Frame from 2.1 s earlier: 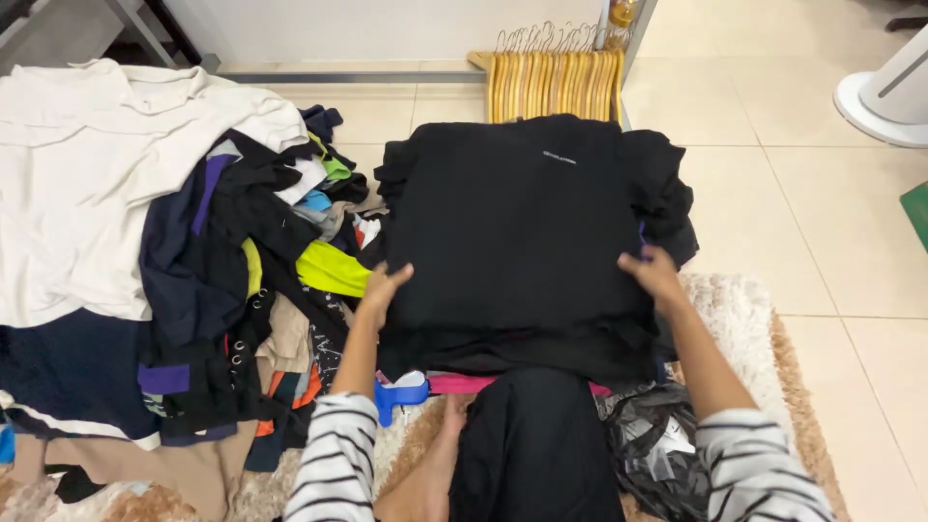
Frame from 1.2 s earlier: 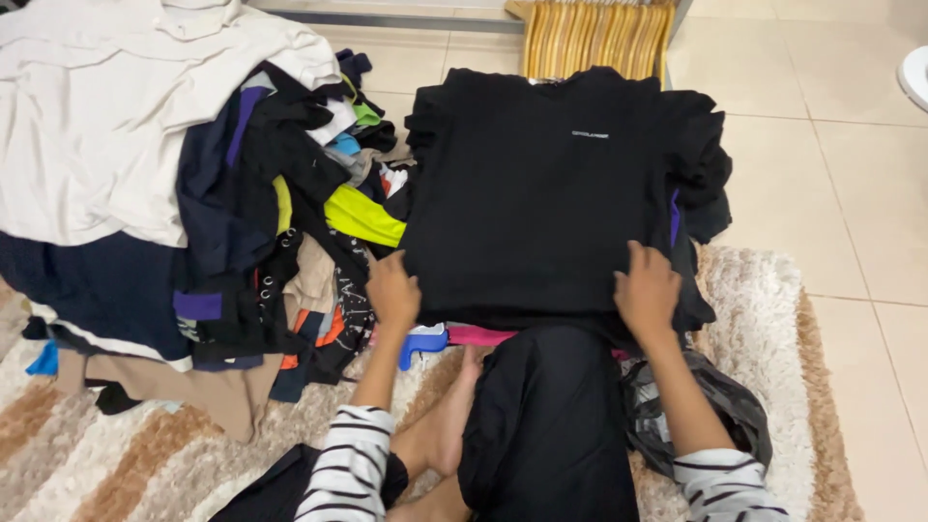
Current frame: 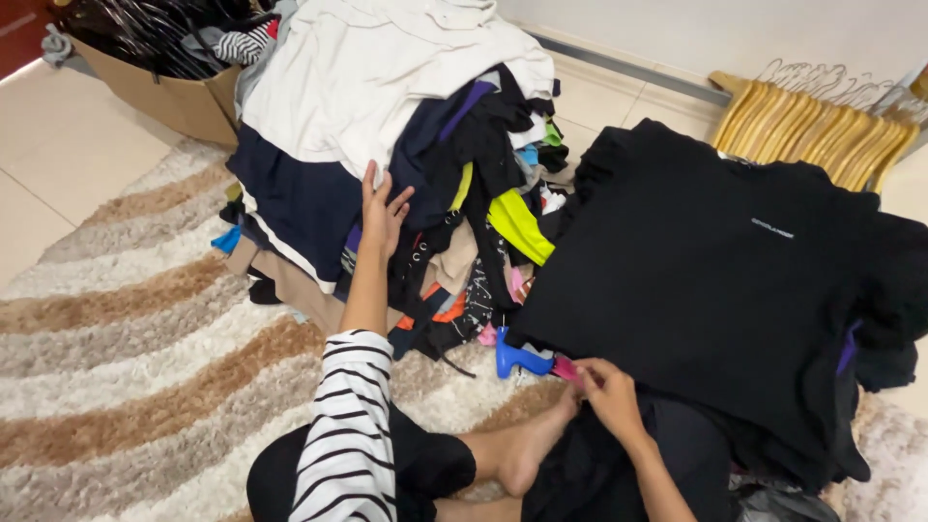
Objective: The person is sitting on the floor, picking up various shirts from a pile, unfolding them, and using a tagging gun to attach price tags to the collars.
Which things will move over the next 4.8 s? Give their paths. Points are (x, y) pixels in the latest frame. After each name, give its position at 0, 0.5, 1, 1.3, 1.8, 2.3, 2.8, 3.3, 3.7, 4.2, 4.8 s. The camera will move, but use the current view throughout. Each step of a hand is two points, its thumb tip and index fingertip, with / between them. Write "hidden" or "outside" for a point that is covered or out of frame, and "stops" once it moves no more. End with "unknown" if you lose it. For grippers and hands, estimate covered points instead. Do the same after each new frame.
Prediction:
white polo shirt: (370, 65) (368, 79) (431, 196) (441, 286) (456, 307) (462, 347) (580, 424) (531, 430) (471, 435) (490, 401) (470, 431)
left hand: (388, 174)/(374, 162) (372, 182)/(363, 175) (491, 415)/(479, 401) outside (392, 302)/(385, 290) (388, 274)/(386, 271) (415, 356)/(432, 352) (321, 402)/(344, 394) (193, 449)/(236, 441) (276, 439)/(194, 407) (257, 459)/(247, 452)
right hand: (581, 370)/(572, 364) (555, 369)/(548, 367) (501, 294)/(478, 290) (510, 281)/(476, 281) (501, 318)/(477, 323) (523, 363)/(509, 359) (657, 433)/(616, 383) (671, 388)/(666, 382) (703, 404)/(698, 408) (747, 384)/(713, 358) (707, 376)/(698, 362)

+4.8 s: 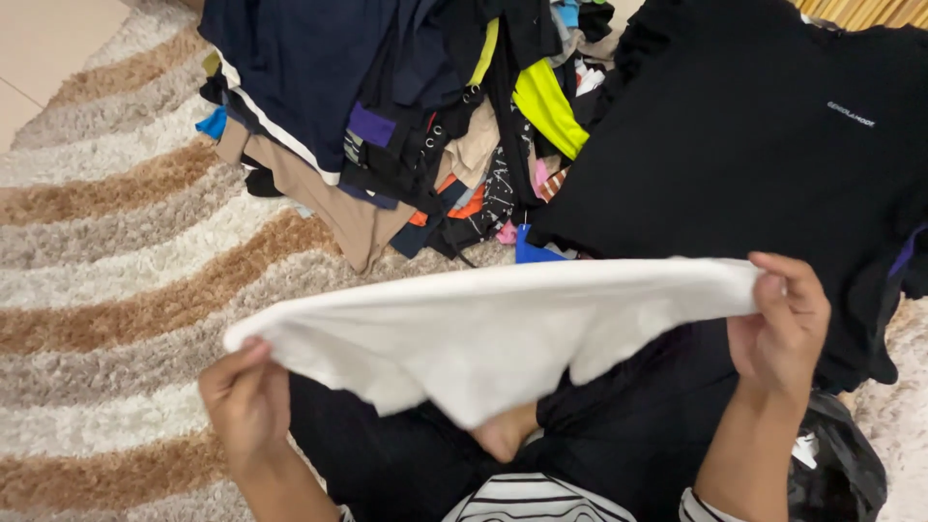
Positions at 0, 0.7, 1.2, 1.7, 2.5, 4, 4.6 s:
white polo shirt: (486, 326) (486, 415) (430, 358) (448, 406) (455, 408) stops
left hand: (265, 352)/(252, 346) (266, 371)/(269, 352) (172, 461)/(159, 458) (290, 476)/(286, 471) (408, 310)/(388, 305) (396, 301)/(396, 286) (445, 357)/(437, 358)
right hand: (767, 275)/(757, 260) (706, 289)/(698, 268) (680, 345)/(667, 323) (591, 417)/(580, 397) (460, 302)/(464, 302) (489, 310)/(476, 287) (461, 310)/(446, 306)

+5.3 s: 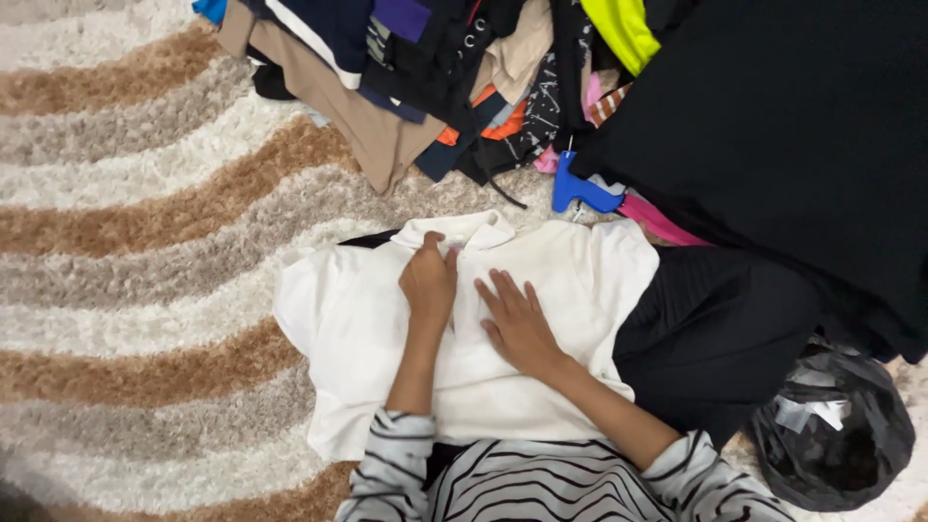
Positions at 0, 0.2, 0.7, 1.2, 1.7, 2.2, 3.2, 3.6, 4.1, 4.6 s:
white polo shirt: (467, 341) (463, 344) (470, 348) (472, 322) stops
left hand: (452, 251)/(441, 241) (460, 254)/(442, 237) (491, 262)/(490, 252) (545, 313)/(538, 271) (543, 312)/(543, 279) (568, 364)/(587, 339) (728, 403)/(755, 397) (772, 438)/(796, 429) (753, 422)/(772, 412) (779, 421)/(787, 416)
right hand: (486, 319)/(477, 282) (490, 321)/(473, 290) (510, 305)/(512, 270) (582, 279)/(594, 246) (555, 309)/(543, 290) (571, 345)/(554, 321) (796, 346)/(810, 329) (830, 427)/(851, 430) (844, 440)/(842, 435) (896, 457)/(892, 455)

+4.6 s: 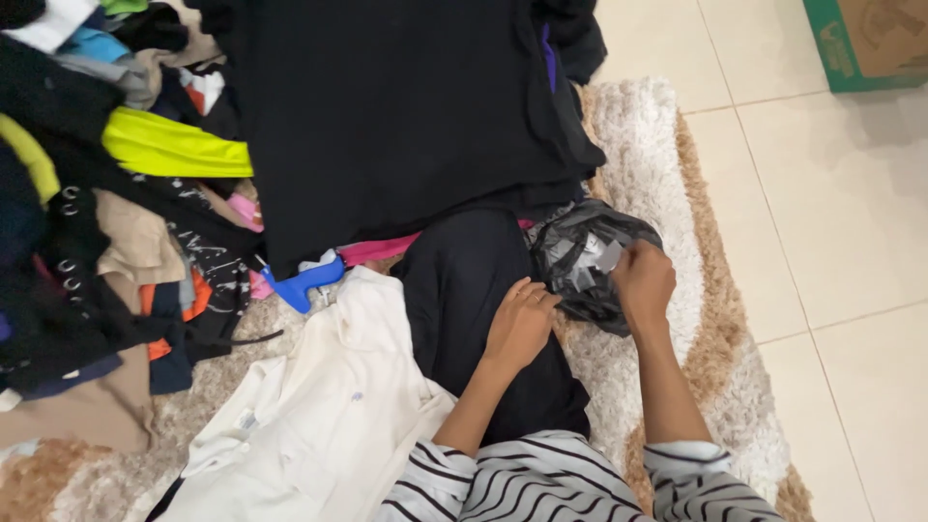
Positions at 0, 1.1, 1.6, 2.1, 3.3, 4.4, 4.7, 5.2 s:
white polo shirt: (322, 423) (322, 423) (322, 423) (322, 423) (333, 485) (309, 502) (301, 507) (313, 499)
blue tagging gun: (303, 281) (281, 293) (257, 373) (247, 419) (211, 449) (189, 499) (149, 511) outside
black-and-white patterned price tag: (610, 257) (262, 404) (253, 421) (268, 412) (280, 414) (301, 438) (289, 428) hidden
left hand: (554, 309)/(556, 299) (273, 398)/(270, 379) (247, 420)/(254, 397) (264, 417)/(264, 400) (234, 414)/(232, 409) (264, 449)/(241, 434) (249, 453)/(235, 436) (264, 451)/(235, 437)
right hand: (630, 257)/(629, 256) (325, 293)/(292, 271) (275, 384)/(273, 363) (257, 420)/(273, 398) (259, 427)/(302, 388) (312, 436)/(312, 428) (306, 432)/(298, 403) (348, 419)/(298, 391)

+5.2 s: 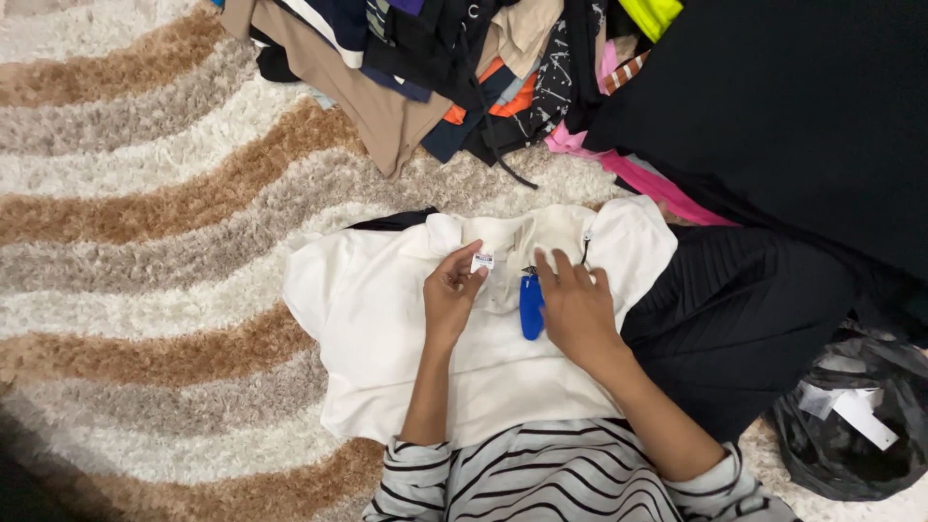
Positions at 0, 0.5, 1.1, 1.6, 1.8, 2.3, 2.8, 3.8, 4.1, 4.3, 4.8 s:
blue tagging gun: (532, 304) (565, 336) stops
right hand: (550, 311)/(540, 255) (487, 263)/(485, 259) (488, 260)/(507, 247) (499, 258)/(506, 243) (492, 268)/(505, 245) (486, 263)/(507, 242) (492, 261)/(509, 239) (519, 313)/(513, 307) (690, 136)/(676, 140) outside (588, 340)/(563, 267)

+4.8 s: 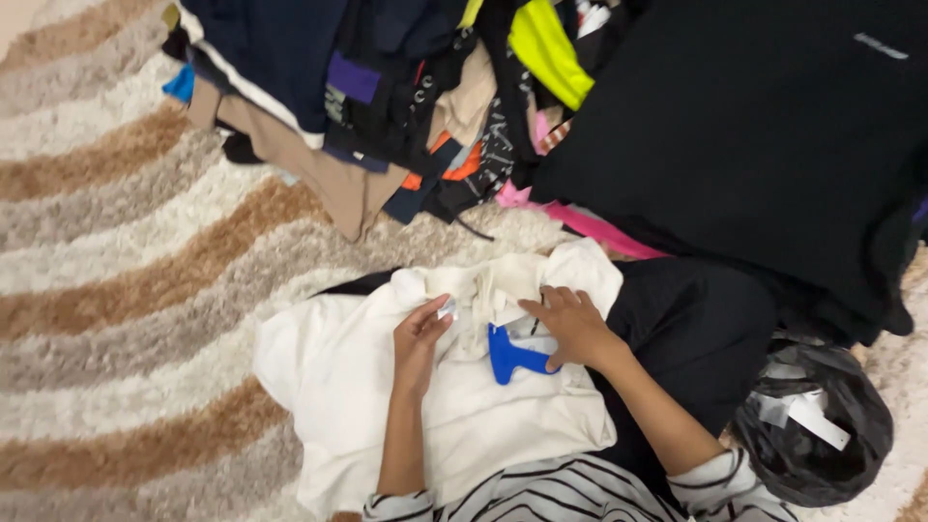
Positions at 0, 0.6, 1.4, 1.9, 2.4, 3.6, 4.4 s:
blue tagging gun: (516, 355) (497, 326) (506, 301) (485, 302) (499, 311) (462, 351) (479, 336)
black-and-white patterned price tag: (509, 315) (486, 307) (462, 299) (475, 303) (485, 297) (450, 329) (458, 338)
right hand: (554, 371)/(523, 305) (526, 353)/(512, 279) (495, 310)/(504, 307) (465, 322)/(484, 300) (492, 315)/(505, 305) (465, 348)/(475, 350) (458, 342)/(470, 325)

